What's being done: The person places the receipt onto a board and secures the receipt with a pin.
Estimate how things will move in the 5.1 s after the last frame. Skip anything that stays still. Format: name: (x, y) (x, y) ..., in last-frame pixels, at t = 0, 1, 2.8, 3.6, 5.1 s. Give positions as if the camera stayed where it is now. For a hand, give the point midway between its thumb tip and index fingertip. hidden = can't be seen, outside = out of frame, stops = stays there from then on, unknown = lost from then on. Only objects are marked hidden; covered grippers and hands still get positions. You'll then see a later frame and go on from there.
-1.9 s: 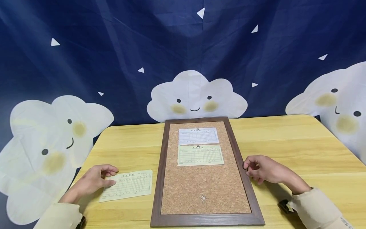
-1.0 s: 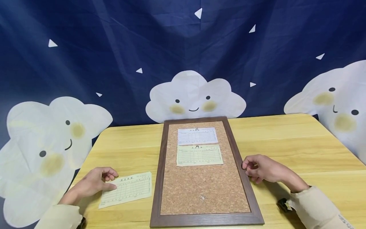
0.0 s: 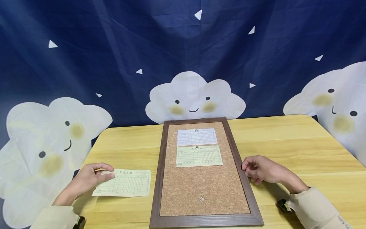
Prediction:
pale yellow paper receipt: (123, 183) (119, 175) (133, 174) (143, 174) (160, 168)
left hand: (112, 174) (107, 166) (120, 164) (130, 163) (148, 158)

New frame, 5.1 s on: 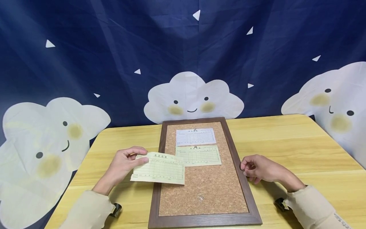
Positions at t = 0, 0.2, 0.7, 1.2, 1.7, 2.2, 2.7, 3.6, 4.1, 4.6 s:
pale yellow paper receipt: (159, 168) (161, 167) (168, 168) (176, 168) (181, 169) (186, 170) (189, 170) (194, 173) (197, 175) (199, 177)
left hand: (146, 158) (148, 157) (155, 158) (162, 158) (168, 159) (172, 159) (176, 160) (180, 163) (182, 168) (177, 166)

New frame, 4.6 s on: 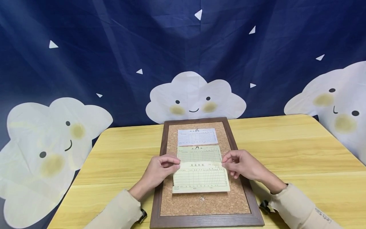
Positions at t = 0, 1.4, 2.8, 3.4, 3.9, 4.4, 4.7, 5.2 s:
right hand: (222, 166) (222, 174) (221, 173) (221, 174) (221, 175) stops

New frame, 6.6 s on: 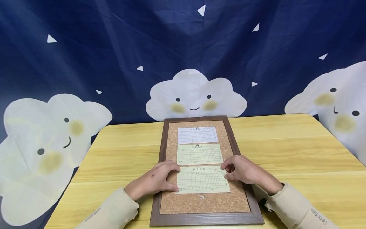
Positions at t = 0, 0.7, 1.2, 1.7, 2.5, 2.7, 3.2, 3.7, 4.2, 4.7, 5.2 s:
right hand: (223, 175) (223, 174) (223, 174) (223, 174) (224, 174) (226, 173) (231, 172) (236, 171) (245, 170) (253, 170) (261, 170)

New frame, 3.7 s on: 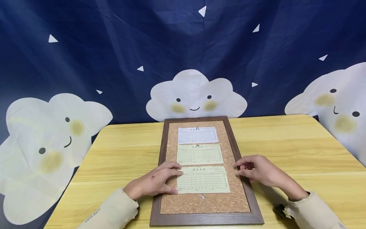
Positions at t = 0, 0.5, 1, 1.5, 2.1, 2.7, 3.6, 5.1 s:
small metal push pin: hidden hidden hidden (265, 175) (265, 175) (265, 174) (263, 172) (255, 168)
right hand: (236, 171) (244, 170) (253, 170) (261, 170) (266, 175) (266, 178) (264, 173) (256, 170)

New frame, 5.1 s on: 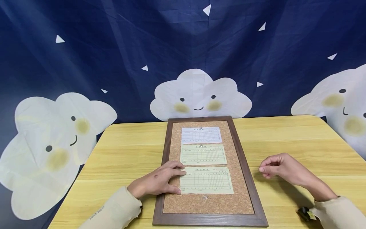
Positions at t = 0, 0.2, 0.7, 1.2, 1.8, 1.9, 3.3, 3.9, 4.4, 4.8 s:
small metal push pin: (260, 170) (258, 168) (254, 165) (250, 164) (246, 164) (245, 163) (230, 163) (224, 162) (221, 161) (218, 161)
right hand: (261, 171) (259, 170) (254, 166) (250, 165) (247, 165) (246, 165) (231, 165) (225, 164) (221, 163) (218, 162)

